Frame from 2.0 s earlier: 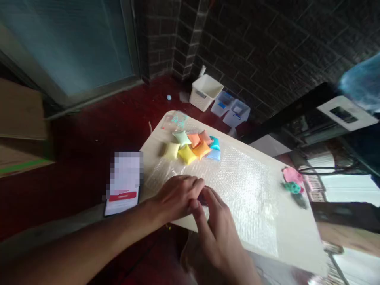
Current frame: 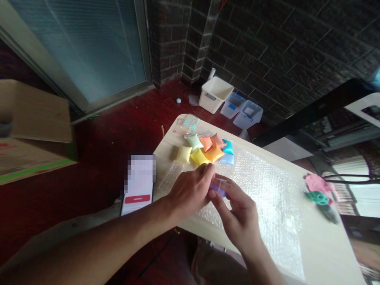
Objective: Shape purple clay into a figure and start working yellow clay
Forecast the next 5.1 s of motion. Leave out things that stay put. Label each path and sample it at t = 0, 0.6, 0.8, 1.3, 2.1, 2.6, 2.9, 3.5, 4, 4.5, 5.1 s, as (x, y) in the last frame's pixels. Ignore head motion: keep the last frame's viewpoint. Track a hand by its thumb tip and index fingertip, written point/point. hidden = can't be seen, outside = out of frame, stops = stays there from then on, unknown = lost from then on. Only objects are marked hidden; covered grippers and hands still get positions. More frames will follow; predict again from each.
purple clay packet: (217, 188) (221, 196) (225, 191) (229, 179) (227, 174) (218, 171) (218, 178) (214, 180) (210, 182) (213, 183) (212, 190)
left hand: (212, 186)/(212, 181) (209, 193)/(216, 191) (222, 196)/(224, 186) (228, 168)/(227, 173) (227, 165)/(229, 167) (213, 155)/(216, 158) (220, 162)/(219, 167) (219, 161)/(218, 165) (213, 159)/(218, 167) (212, 160)/(216, 171) (212, 160)/(212, 173)
right hand: (212, 193)/(207, 182) (217, 203)/(212, 193) (226, 199)/(221, 187) (245, 192)/(232, 175) (229, 192)/(228, 177) (224, 193)/(224, 172) (219, 194)/(218, 173) (212, 200)/(217, 172) (204, 204)/(208, 173) (207, 200)/(211, 172) (207, 204)/(205, 181)

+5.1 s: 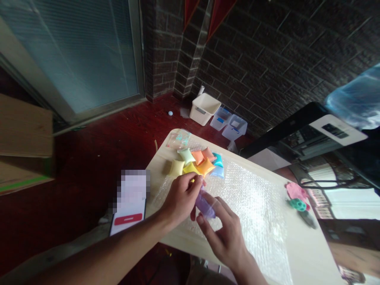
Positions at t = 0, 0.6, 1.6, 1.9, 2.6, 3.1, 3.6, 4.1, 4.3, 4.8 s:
purple clay packet: (205, 204) (215, 191) (201, 196) (198, 194) (200, 196) (204, 199) (232, 225) (222, 218) (225, 207) (212, 184)
left hand: (204, 175)/(204, 187) (216, 187)/(214, 187) (200, 173)/(198, 187) (192, 173)/(195, 186) (196, 182)/(200, 186) (199, 184)/(203, 189) (228, 198)/(228, 207) (218, 188)/(213, 206) (227, 178)/(218, 197) (206, 161)/(201, 184)
right hand: (200, 219)/(198, 195) (232, 201)/(216, 206) (214, 216)/(204, 198) (210, 223)/(203, 200) (204, 218)/(200, 194) (203, 228)/(205, 193) (231, 255)/(226, 210) (236, 233)/(211, 203) (243, 230)/(218, 190) (227, 191)/(209, 176)

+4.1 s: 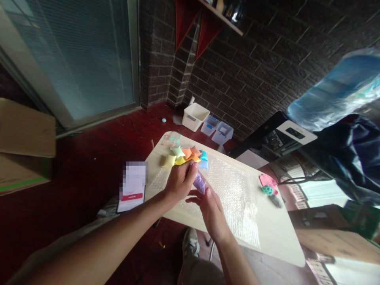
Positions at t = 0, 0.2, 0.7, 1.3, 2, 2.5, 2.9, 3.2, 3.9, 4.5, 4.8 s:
purple clay packet: (199, 181) (201, 174) (194, 162) (203, 167) (200, 172) (203, 172) (202, 173) (194, 169) (191, 170) (189, 172) (191, 174)
left hand: (197, 163)/(195, 176) (202, 155)/(197, 169) (190, 147)/(187, 164) (199, 153)/(194, 167) (202, 170)/(202, 172) (203, 163)/(207, 164) (199, 163)/(203, 165) (191, 158)/(195, 165) (188, 155)/(191, 163) (190, 155)/(191, 164) (188, 158)/(188, 164)
right hand: (207, 186)/(193, 174) (210, 182)/(197, 166) (203, 165)/(192, 157) (194, 170)/(198, 162) (207, 164)/(198, 166) (211, 164)/(202, 164) (207, 166)/(204, 168) (194, 169)/(192, 164) (189, 176)/(188, 163) (193, 172)/(189, 164) (192, 171)/(192, 169)

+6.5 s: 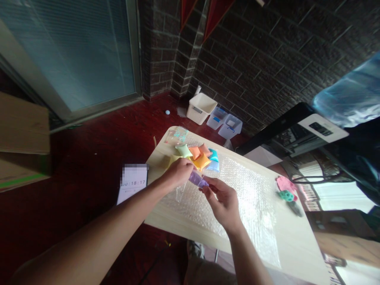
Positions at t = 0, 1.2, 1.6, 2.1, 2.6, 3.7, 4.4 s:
purple clay packet: (198, 180) (200, 185) (198, 184) (199, 190) (200, 186) (210, 179) (210, 182)
left hand: (192, 166)/(195, 173) (198, 175)/(199, 181) (199, 175)/(194, 179) (199, 183)/(193, 187) (196, 172)/(194, 180) (209, 165)/(212, 168) (215, 184)/(209, 179)
right hand: (204, 187)/(201, 178) (208, 186)/(201, 184) (208, 188)/(199, 184) (207, 190)/(199, 188) (200, 193)/(196, 186) (214, 180)/(208, 181) (220, 178)/(215, 192)

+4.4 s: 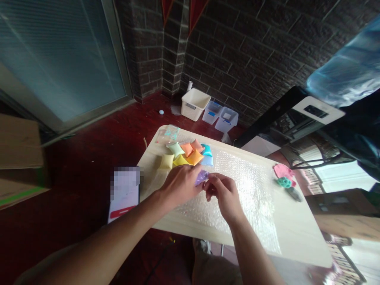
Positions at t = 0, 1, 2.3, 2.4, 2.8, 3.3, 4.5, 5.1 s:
purple clay packet: (201, 178) (189, 188) (192, 186) (191, 186) (192, 188) (192, 174) (200, 171) (200, 175)
left hand: (207, 179)/(202, 175) (193, 189)/(192, 188) (192, 184)/(200, 165) (192, 187)/(200, 165) (191, 195)/(202, 167) (198, 185)/(197, 167) (193, 166)/(194, 161) (199, 173)/(198, 169)
right hand: (209, 173)/(206, 187) (189, 187)/(183, 186) (190, 193)/(184, 180) (190, 195)/(183, 181) (185, 200)/(181, 185) (200, 178)/(193, 183) (196, 180)/(197, 171) (207, 175)/(198, 174)

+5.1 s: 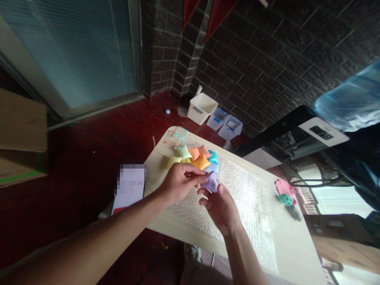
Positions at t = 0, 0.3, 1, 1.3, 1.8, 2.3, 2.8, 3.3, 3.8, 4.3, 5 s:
purple clay packet: (210, 182) (209, 184) (200, 175) (204, 179) (205, 178) (212, 184) (207, 190) (212, 192) (212, 191) (212, 193) (212, 199)
left hand: (210, 180)/(208, 176) (207, 181)/(204, 178) (198, 163)/(196, 165) (202, 167)/(201, 161) (212, 183)/(205, 174) (210, 190)/(212, 178) (206, 178)/(202, 186) (209, 180)/(202, 186) (216, 194)/(212, 185) (214, 200)/(216, 185) (211, 207)/(221, 174)
right hand: (217, 184)/(206, 181) (199, 188)/(200, 187) (199, 190)/(196, 185) (216, 192)/(204, 188) (226, 186)/(212, 181) (221, 183)/(215, 181) (209, 190)/(210, 190) (205, 192)/(204, 190) (229, 184)/(214, 186) (241, 193)/(235, 181) (217, 207)/(223, 182)

